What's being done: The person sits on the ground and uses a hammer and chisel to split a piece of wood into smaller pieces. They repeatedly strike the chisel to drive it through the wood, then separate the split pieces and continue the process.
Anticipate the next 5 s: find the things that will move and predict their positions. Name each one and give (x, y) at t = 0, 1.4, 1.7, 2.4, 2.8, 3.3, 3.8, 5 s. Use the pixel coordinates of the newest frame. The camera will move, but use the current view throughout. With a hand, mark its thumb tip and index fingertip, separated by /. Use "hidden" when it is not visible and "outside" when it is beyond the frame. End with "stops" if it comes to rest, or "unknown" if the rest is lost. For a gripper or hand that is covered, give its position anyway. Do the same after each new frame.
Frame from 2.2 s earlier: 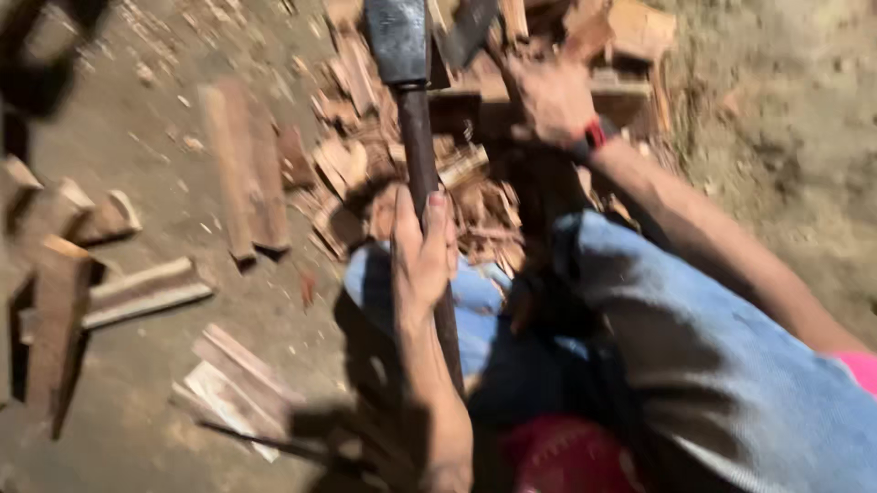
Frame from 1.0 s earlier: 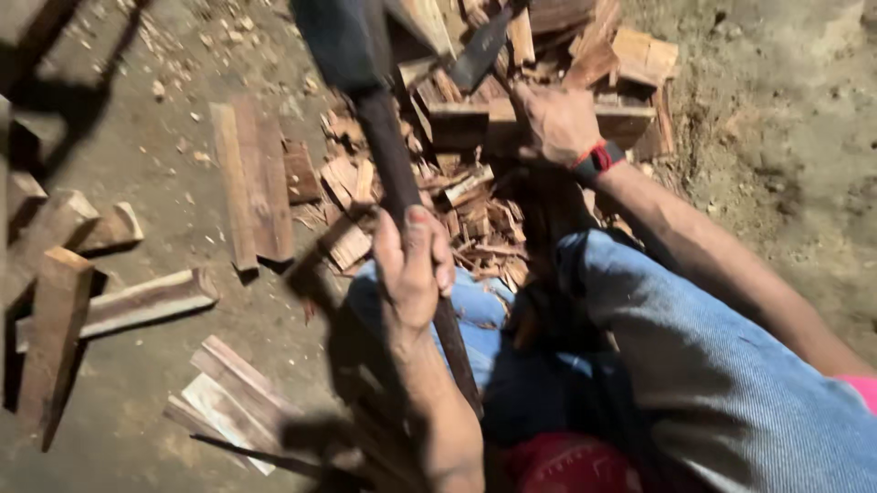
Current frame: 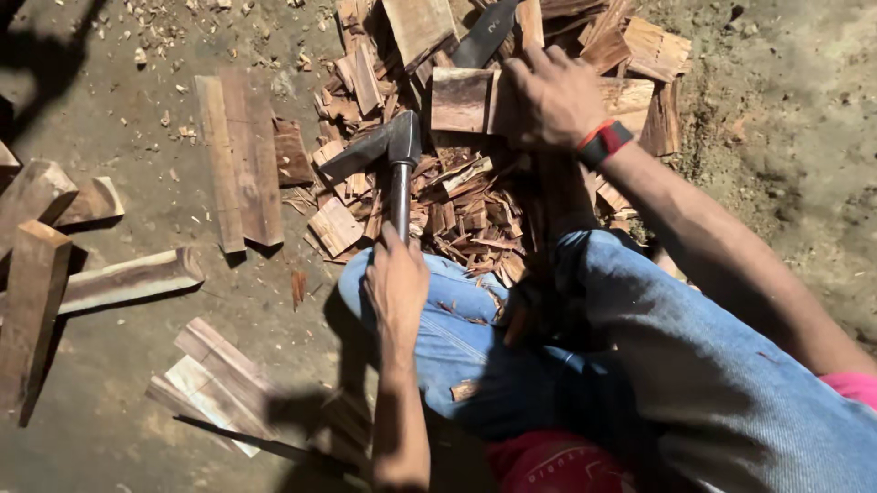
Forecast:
notched reddish wood piece: (537, 104) (528, 124) (531, 119) (543, 112) (557, 93) (556, 98) (538, 108) (539, 115)
left hand: (413, 245)/(384, 228) (417, 228)/(391, 226) (417, 225)/(392, 223) (422, 230)/(396, 219) (422, 227)/(393, 217) stops
right hand: (535, 123)/(514, 56) (549, 132)/(501, 86) (545, 110)/(499, 103) (601, 110)/(533, 80) (532, 92)/(538, 66) (511, 75)/(526, 51) (526, 101)/(500, 42) (501, 90)/(535, 33)

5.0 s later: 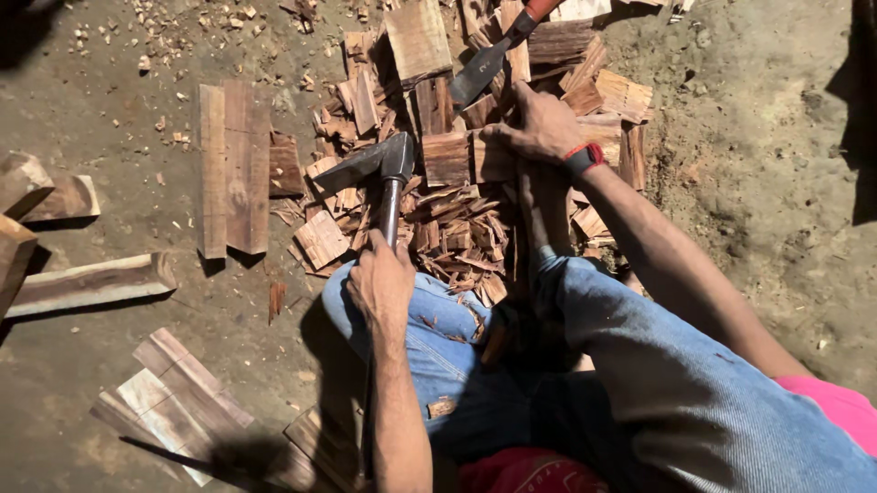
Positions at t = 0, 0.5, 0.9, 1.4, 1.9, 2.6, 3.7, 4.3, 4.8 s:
long-handled iron adze hammer: (391, 205) (392, 203) (398, 202) (401, 204) (399, 214) (399, 238) (386, 234) (433, 260) (434, 265)
chisel with orange handle: (510, 38) (495, 54) (483, 68) (465, 87) (454, 147) (473, 126) (567, 46) (578, 63) (578, 63)
left hand: (401, 246)/(375, 238) (408, 240)/(380, 229) (408, 235)/(386, 231) (418, 197)/(416, 204) (420, 214)/(412, 212) (423, 245)/(394, 255) (412, 253)/(382, 236) (450, 278)/(427, 264) (450, 304)/(423, 276)

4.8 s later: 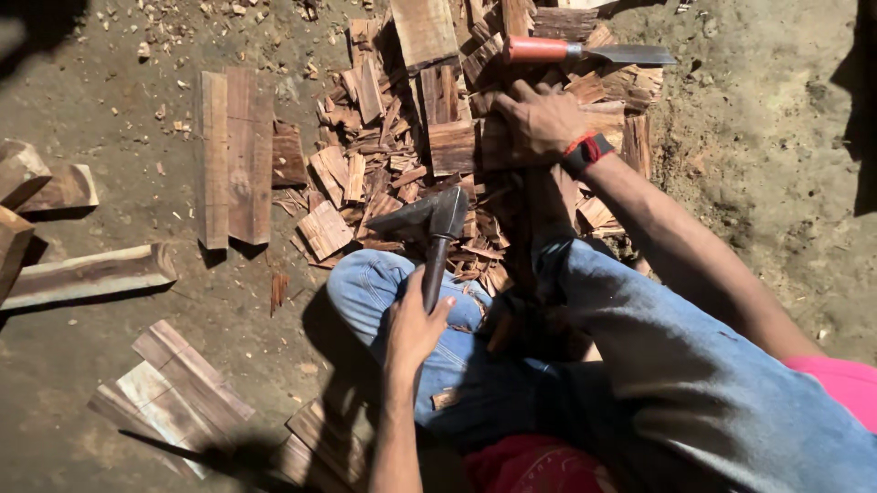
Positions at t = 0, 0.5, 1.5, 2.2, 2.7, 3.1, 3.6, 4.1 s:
long-handled iron adze hammer: (436, 257) (416, 211) (427, 155) (441, 167) (443, 166) (408, 192) (371, 221) (372, 223)
notched reddish wood piece: (528, 140) (530, 147) (530, 145) (531, 146) (529, 145) (522, 141) (523, 136) (501, 155)
left hand: (452, 297)/(425, 269) (426, 272)/(431, 280) (445, 221)/(455, 231) (455, 223)/(462, 231) (455, 223)/(462, 228) (411, 244)/(409, 242) (397, 236)/(371, 218) (436, 222)/(426, 199)
right hand: (515, 142)/(492, 87) (516, 171)/(514, 106) (511, 170)/(510, 103) (514, 168)/(513, 103) (508, 167)/(509, 103) (505, 162)/(507, 103) (500, 159)/(501, 111) (496, 175)/(514, 125)

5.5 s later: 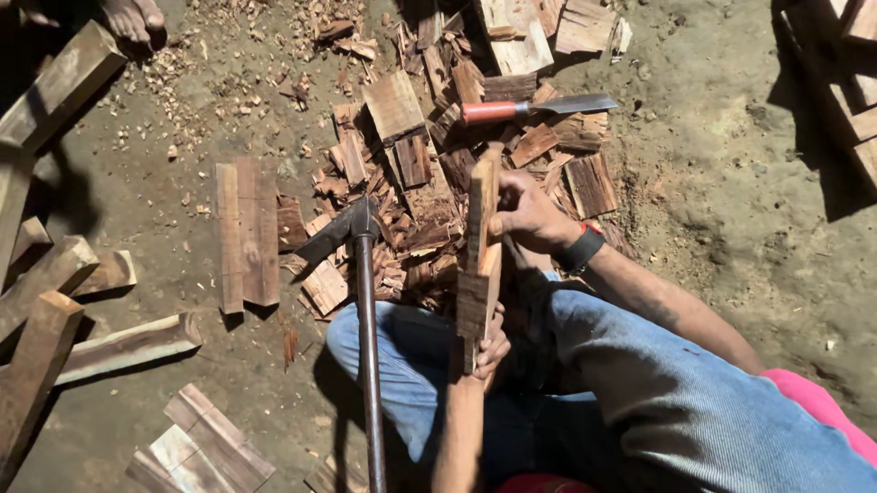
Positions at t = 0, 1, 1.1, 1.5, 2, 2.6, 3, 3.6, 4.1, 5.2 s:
long-handled iron adze hammer: (364, 274) (364, 274) (364, 274) (364, 274) (364, 274) (364, 274) (364, 274) (364, 274) (364, 274) (383, 266)
notched reddish wood piece: (480, 253) (499, 218) (514, 209) (589, 141) (781, 96) hidden hidden hidden hidden hidden
tan wood plank: (230, 238) (230, 238) (230, 238) (230, 238) (230, 238) (228, 228) (226, 228) (247, 286) (246, 250) (487, 197)
pinkish-brown wood plank: (259, 231) (259, 231) (259, 231) (259, 231) (259, 231) (262, 227) (261, 220) (281, 279) (276, 284) (260, 297)
left hand: (468, 323)/(489, 310) (466, 300)/(459, 291) (477, 293)/(470, 285) (489, 341)/(466, 304) (278, 331)/(247, 318) (293, 304)/(223, 273) (297, 278)/(220, 258) (324, 330)/(272, 319) (300, 320)/(257, 301) (403, 254)/(397, 250)
right hand: (490, 224)/(470, 192) (509, 193)/(519, 198) (536, 192)/(542, 195) (604, 169)/(596, 145) (517, 210)/(510, 187) (524, 218)/(522, 191) (532, 213)/(517, 190) (602, 142)/(603, 94) (452, 191)/(439, 134) (502, 175)/(487, 162)

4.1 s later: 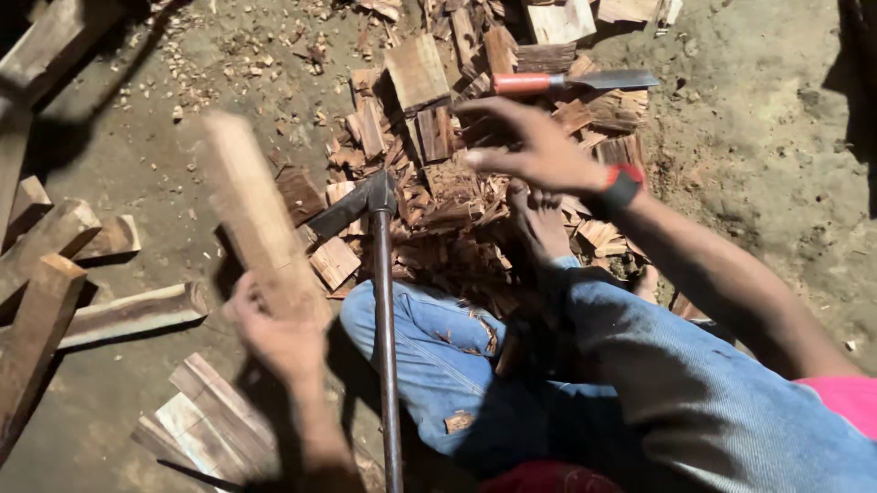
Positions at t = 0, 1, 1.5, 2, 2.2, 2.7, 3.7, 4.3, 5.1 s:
long-handled iron adze hammer: (381, 253) (393, 243) (244, 223) (297, 264) (310, 257) (316, 289) (316, 292) (312, 296) (303, 302)
chisel with orange handle: (570, 82) (570, 82) (572, 84) (513, 86) (427, 150) (427, 151) (397, 157) (410, 179) (409, 177)
tan wood plank: (263, 222) (533, 166) (540, 159) stops
pinkish-brown wood plank: (286, 257) (272, 287) stops
left hand: (309, 295)/(265, 274) (412, 231)/(406, 227) (309, 235)/(255, 231) (358, 212)/(340, 216) (366, 208)/(344, 213) (370, 234)/(344, 238) (370, 246)/(348, 246) outside (372, 284)/(352, 278)
right hand: (474, 169)/(463, 107) (519, 154)/(504, 139) (529, 65)/(509, 48) (474, 39)/(491, 7) (404, 151)/(408, 115) (403, 172)/(418, 100) (373, 162)/(407, 146) (381, 183)/(414, 160) (397, 195)/(393, 157)

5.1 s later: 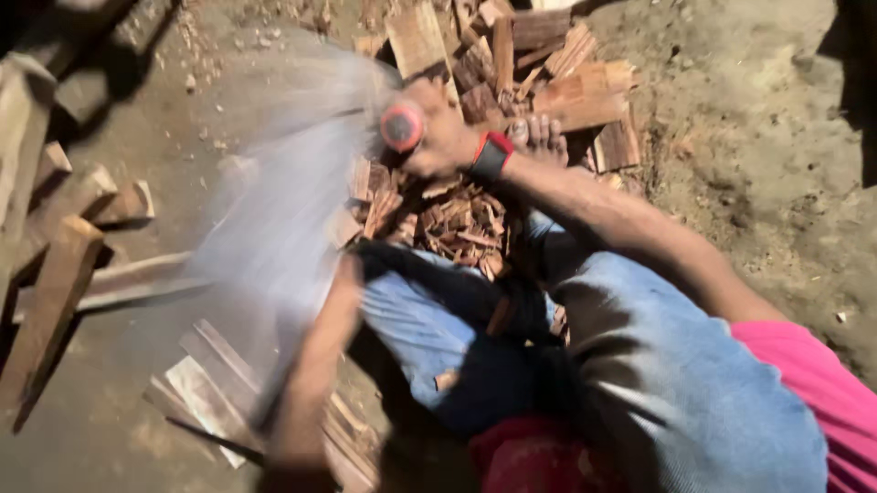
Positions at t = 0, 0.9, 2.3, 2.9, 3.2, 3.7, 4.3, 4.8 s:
long-handled iron adze hammer: (302, 246) (140, 335) (306, 299) (333, 256) (197, 446) (385, 200) (210, 278) (295, 257)
chisel with orange handle: (403, 129) (439, 232) (466, 90) (438, 132) (422, 120) (436, 129) (593, 70) (538, 80)
left hand: (368, 236)/(350, 231) (249, 282)/(203, 284) (351, 247)/(327, 243) (390, 217)/(368, 221) (231, 407)/(228, 375) (410, 225)/(398, 223) (301, 216)/(252, 230) (339, 203)/(319, 220)
right hand: (397, 164)/(394, 126) (425, 303)/(430, 283) (411, 114)/(441, 107) (406, 147)/(414, 121) (413, 150)/(405, 99) (419, 156)/(413, 118) (544, 84)/(560, 72) (481, 134)/(474, 128)

